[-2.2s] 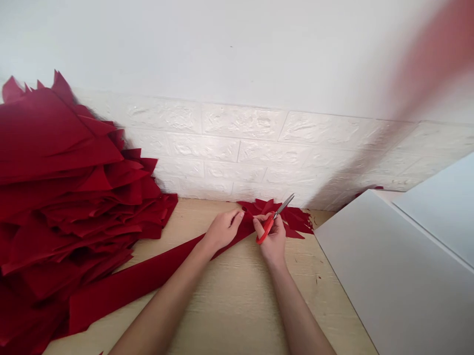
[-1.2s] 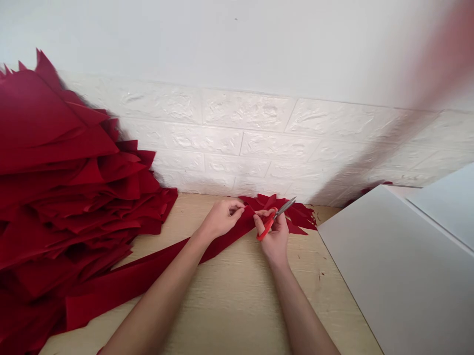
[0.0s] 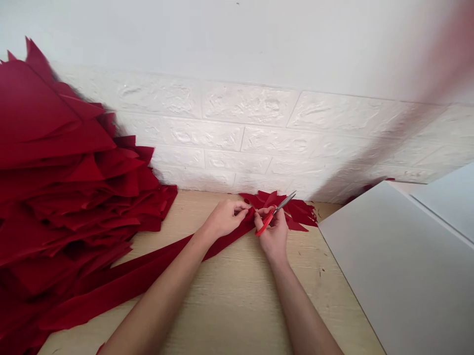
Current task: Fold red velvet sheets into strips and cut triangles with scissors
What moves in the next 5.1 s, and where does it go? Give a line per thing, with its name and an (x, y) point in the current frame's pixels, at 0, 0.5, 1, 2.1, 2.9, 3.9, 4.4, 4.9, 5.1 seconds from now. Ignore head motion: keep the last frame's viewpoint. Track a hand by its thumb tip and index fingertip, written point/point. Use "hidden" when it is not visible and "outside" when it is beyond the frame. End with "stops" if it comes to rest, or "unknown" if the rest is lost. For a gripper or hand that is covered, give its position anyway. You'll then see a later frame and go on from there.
red-handled scissors: (273, 213) (274, 214) (279, 213) (273, 210) (271, 210) (273, 209) (264, 210) (264, 212) (261, 212)
long red velvet strip: (152, 267) (153, 268) (150, 271) (149, 270) (147, 273) (174, 244) (167, 265) (175, 267) (140, 280)
left hand: (246, 210)/(254, 214) (249, 209)/(253, 214) (240, 202)/(240, 209) (239, 203)/(239, 210) (244, 209)/(245, 216) (152, 233)/(133, 246) unknown

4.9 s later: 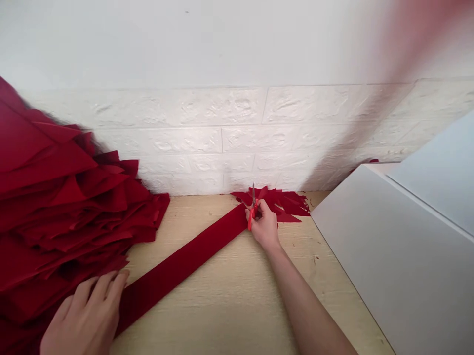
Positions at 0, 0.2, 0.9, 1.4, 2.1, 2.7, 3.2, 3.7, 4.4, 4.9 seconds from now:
red-handled scissors: (253, 208) (250, 208) (262, 201) (261, 242) (231, 226) (228, 227) (229, 228) (230, 227) (230, 225) (231, 223)
long red velvet strip: (169, 273) (134, 291) (150, 278) (149, 274) (137, 269) (132, 271) (132, 270) (130, 276) (127, 280) (128, 281)
right hand: (245, 209)/(251, 210) (243, 210)/(249, 211) (242, 204)/(254, 205) (256, 238)/(253, 252) (222, 222)/(228, 238) (216, 224)/(227, 239) (219, 225)/(226, 242) (222, 222)/(225, 241) stops

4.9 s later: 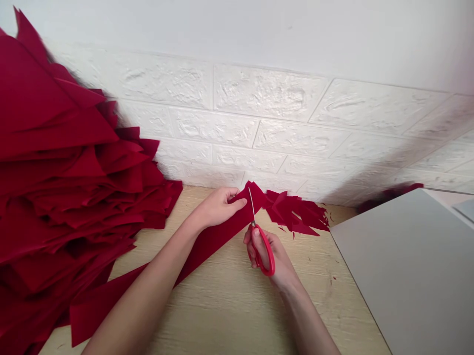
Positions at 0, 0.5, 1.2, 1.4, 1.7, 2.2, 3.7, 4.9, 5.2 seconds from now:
red-handled scissors: (256, 230) (256, 231) (260, 232) (271, 220) (272, 230) (264, 233) (265, 232) (262, 235) (262, 236)
left hand: (250, 200)/(248, 208) (251, 198)/(244, 206) (257, 207)/(250, 214) stops
right hand: (251, 225)/(245, 244) (249, 225)/(245, 244) (254, 222)/(249, 243) (271, 213)/(258, 231) (266, 227)/(265, 244) (257, 229)/(259, 249) (262, 226)/(256, 249) (255, 228)/(254, 251) (255, 230)/(253, 251)

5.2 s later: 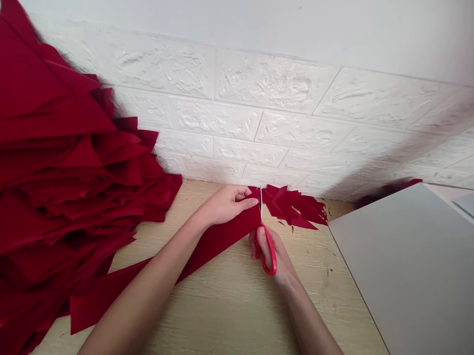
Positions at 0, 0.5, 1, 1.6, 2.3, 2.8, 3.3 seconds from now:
left hand: (261, 200)/(253, 208) (261, 201)/(248, 208) (260, 199)/(254, 207) (257, 192)/(250, 201) stops

